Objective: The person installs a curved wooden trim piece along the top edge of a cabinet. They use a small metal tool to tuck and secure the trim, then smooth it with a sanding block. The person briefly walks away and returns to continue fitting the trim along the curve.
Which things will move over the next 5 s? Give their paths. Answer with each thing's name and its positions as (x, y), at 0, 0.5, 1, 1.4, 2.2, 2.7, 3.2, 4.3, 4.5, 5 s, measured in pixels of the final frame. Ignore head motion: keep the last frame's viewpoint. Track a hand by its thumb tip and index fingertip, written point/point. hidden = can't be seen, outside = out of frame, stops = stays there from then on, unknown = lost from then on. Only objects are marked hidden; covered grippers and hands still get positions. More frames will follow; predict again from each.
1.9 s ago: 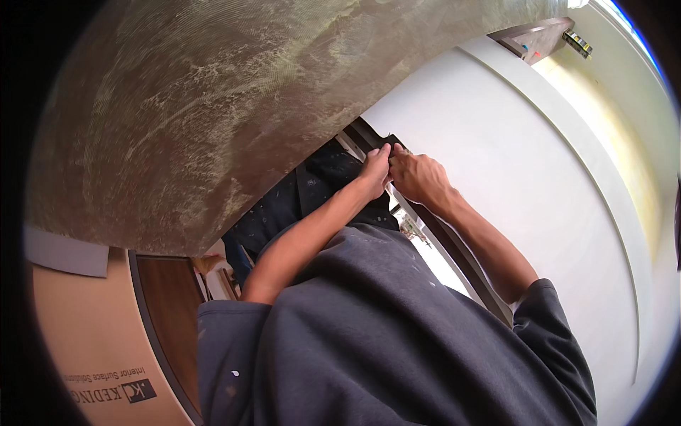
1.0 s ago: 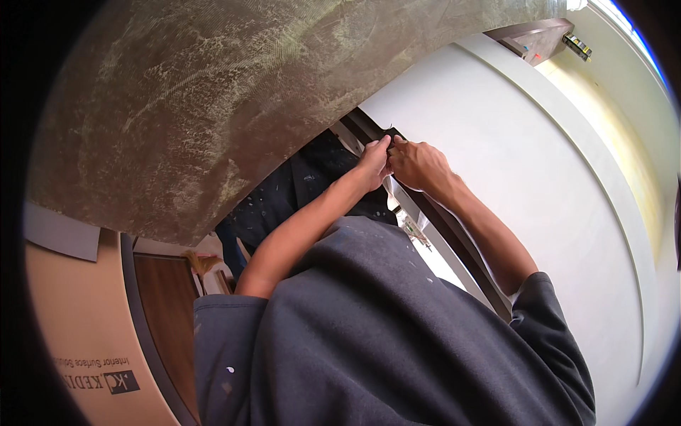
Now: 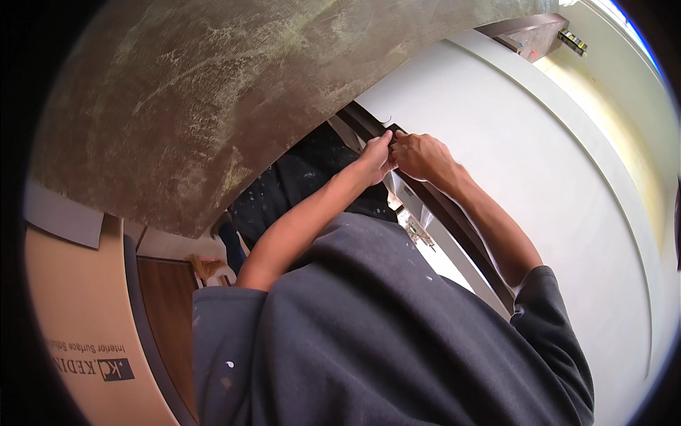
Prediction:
metal scraper with pale handle: (394, 138) (387, 137) (389, 133) (391, 140) (388, 133) (391, 125) (383, 129) (389, 131) (383, 126) (381, 126)
left hand: (388, 132)/(401, 138) (383, 129)/(394, 134) (384, 124)/(395, 131) (385, 134)/(400, 140) (383, 129)/(392, 132) (387, 122)/(398, 125) (379, 124)/(390, 127) (386, 126)/(397, 130) (378, 122)/(390, 126) (376, 121)/(388, 125)
right hand: (398, 150)/(403, 146) (390, 145)/(398, 145) (393, 144)/(398, 143) (395, 152)/(401, 153) (388, 140)/(395, 142) (394, 132)/(399, 134) (383, 135)/(390, 138) (391, 139)/(396, 138) (384, 137)/(390, 138) (383, 144)/(390, 140)

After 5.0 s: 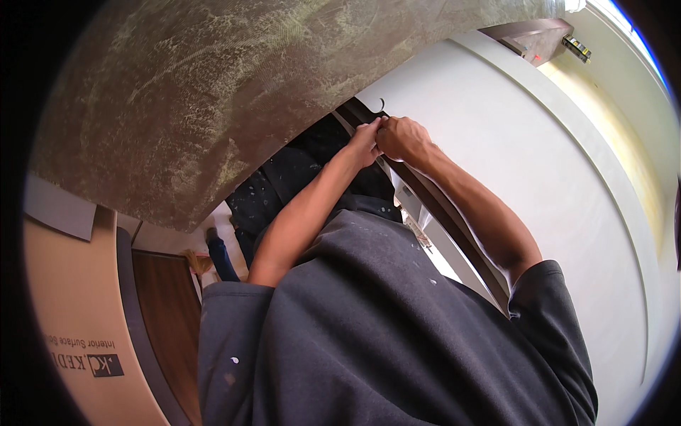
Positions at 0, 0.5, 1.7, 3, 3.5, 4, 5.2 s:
metal scraper with pale handle: (382, 124) (384, 126) (385, 126) (398, 142) (334, 211) (326, 210) (330, 200)
left hand: (377, 118)/(388, 123) (380, 119)/(391, 123) (380, 120)/(392, 125) (368, 107)/(363, 97) (366, 108)/(361, 105) (364, 97)/(354, 100) (370, 93)/(361, 94)
right hand: (383, 142)/(391, 137) (386, 131)/(391, 131) (390, 131)/(391, 130) (397, 156)/(409, 140) (337, 226)/(338, 203) (329, 224)/(327, 202) (333, 217)/(333, 193)

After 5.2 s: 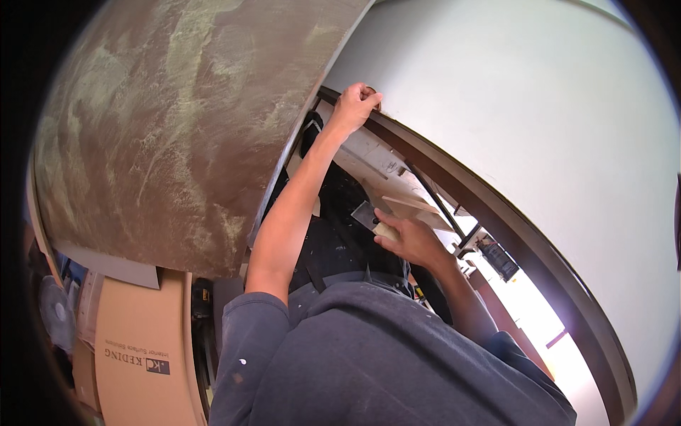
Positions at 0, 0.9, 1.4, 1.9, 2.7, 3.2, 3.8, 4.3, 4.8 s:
metal scraper with pale handle: (375, 223) (379, 158) (400, 123) (400, 118) (402, 116) (400, 120) (398, 117) (397, 113) (393, 118)
left hand: (377, 90)/(372, 95) (330, 131)/(348, 135) (396, 117)/(405, 117) (399, 114)/(407, 114) (402, 111)/(409, 111) (399, 113)/(409, 113) (401, 112)/(410, 111) (397, 110)/(408, 107) (395, 114)/(405, 111)
right hand: (379, 241)/(379, 212) (392, 179)/(386, 143) (397, 142)/(404, 124) (390, 134)/(404, 128) (392, 129)/(405, 127) (396, 133)/(411, 125) (391, 132)/(404, 124) (389, 127)/(403, 121) (382, 131)/(399, 123)

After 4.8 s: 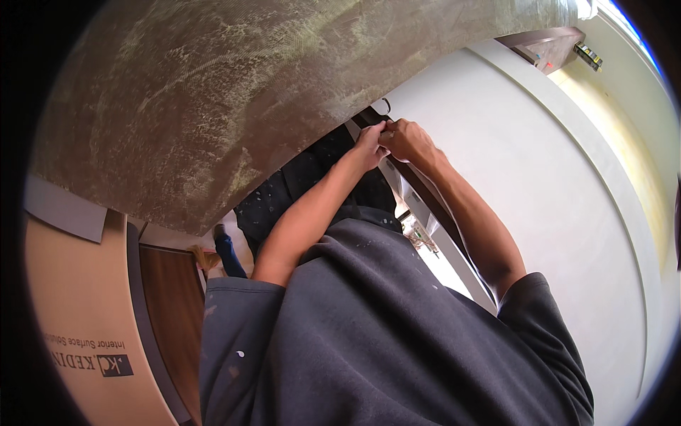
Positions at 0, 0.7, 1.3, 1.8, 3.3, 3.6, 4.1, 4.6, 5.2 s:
metal scraper with pale handle: (386, 128) (389, 122) (381, 123) (383, 116) (384, 116) (382, 121) (377, 116) (378, 110) (339, 196)
left hand: (383, 122)/(392, 124) (384, 118)/(393, 122) (379, 117)/(385, 120) (378, 109)/(386, 113) (381, 114)/(388, 115) (378, 117)/(386, 119) (375, 112)/(381, 114) (371, 104)/(383, 112) (365, 134)/(382, 113)
right hand: (384, 137)/(393, 135) (384, 129)/(392, 125) (375, 133)/(387, 129) (379, 126)/(391, 128) (381, 123)/(392, 122) (380, 131)/(389, 127) (374, 125)/(384, 128) (375, 119)/(394, 118) (335, 211)/(340, 191)

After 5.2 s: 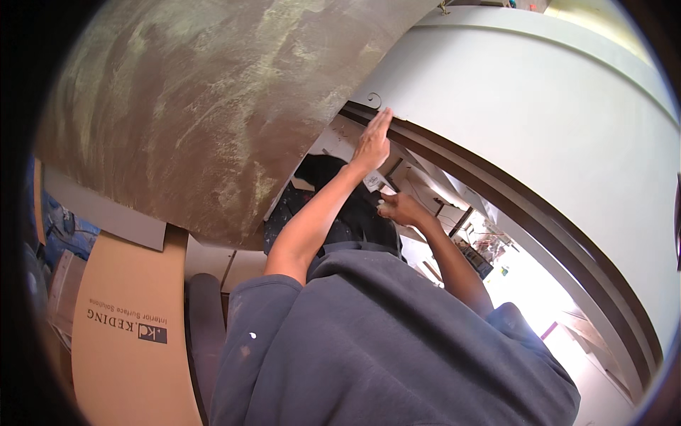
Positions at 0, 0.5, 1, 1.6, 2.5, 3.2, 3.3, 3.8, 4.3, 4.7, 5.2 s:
metal scraper with pale handle: (380, 200) (376, 210) (361, 212) (370, 238) (392, 220) (374, 213) (376, 212) (341, 165) (365, 124) (396, 109) (395, 111)
left hand: (380, 134)/(386, 110) (380, 132)/(386, 105) (322, 150)/(321, 139) (309, 189)/(305, 182) (264, 269)/(259, 268) (304, 193)/(304, 190) (315, 179)/(314, 175) (324, 155)/(337, 155) (355, 121)/(368, 118) (398, 104)/(410, 116) (390, 107)/(402, 113)
right hand: (378, 214)/(382, 196) (376, 220)/(378, 202) (356, 221)/(362, 217) (365, 243)/(367, 240) (385, 230)/(389, 223) (370, 228)/(376, 216) (371, 226)/(377, 218) (342, 183)/(339, 153) (362, 136)/(361, 120) (399, 117)/(404, 117) (401, 123)/(402, 119)

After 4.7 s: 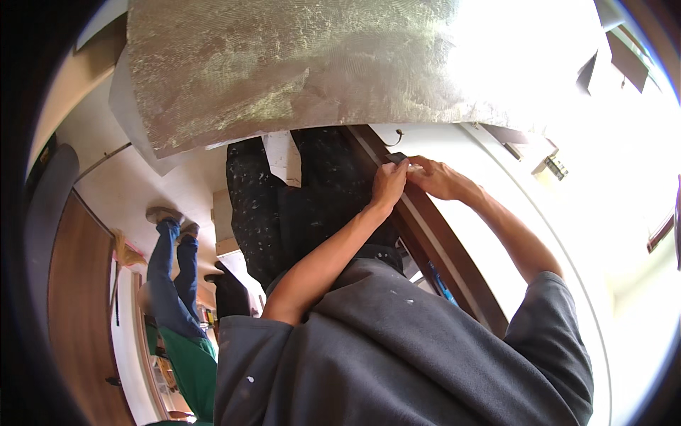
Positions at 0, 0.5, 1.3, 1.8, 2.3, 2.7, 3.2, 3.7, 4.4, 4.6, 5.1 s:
metal scraper with pale handle: (404, 163) (398, 163) (395, 158) (396, 154) (394, 157) (392, 154) (394, 151) (388, 150) stops
left hand: (407, 161)/(404, 177) (397, 156)/(397, 168) (392, 152)/(397, 159) (392, 148)/(395, 158) (392, 154)/(397, 167) (387, 148)/(396, 154) (389, 146)/(396, 154) (382, 148)/(393, 156) (386, 144)/(394, 149) (387, 142)/(394, 150) (379, 143)/(391, 152)
right hand: (412, 174)/(408, 175) (399, 177)/(398, 174) (391, 169)/(392, 167) (396, 157)/(397, 158) (392, 158)/(393, 167) (388, 167)/(389, 160) (388, 153)/(393, 161) (384, 162)/(383, 159) (382, 145)/(393, 163) (386, 148)/(392, 159) (382, 153)/(387, 162)

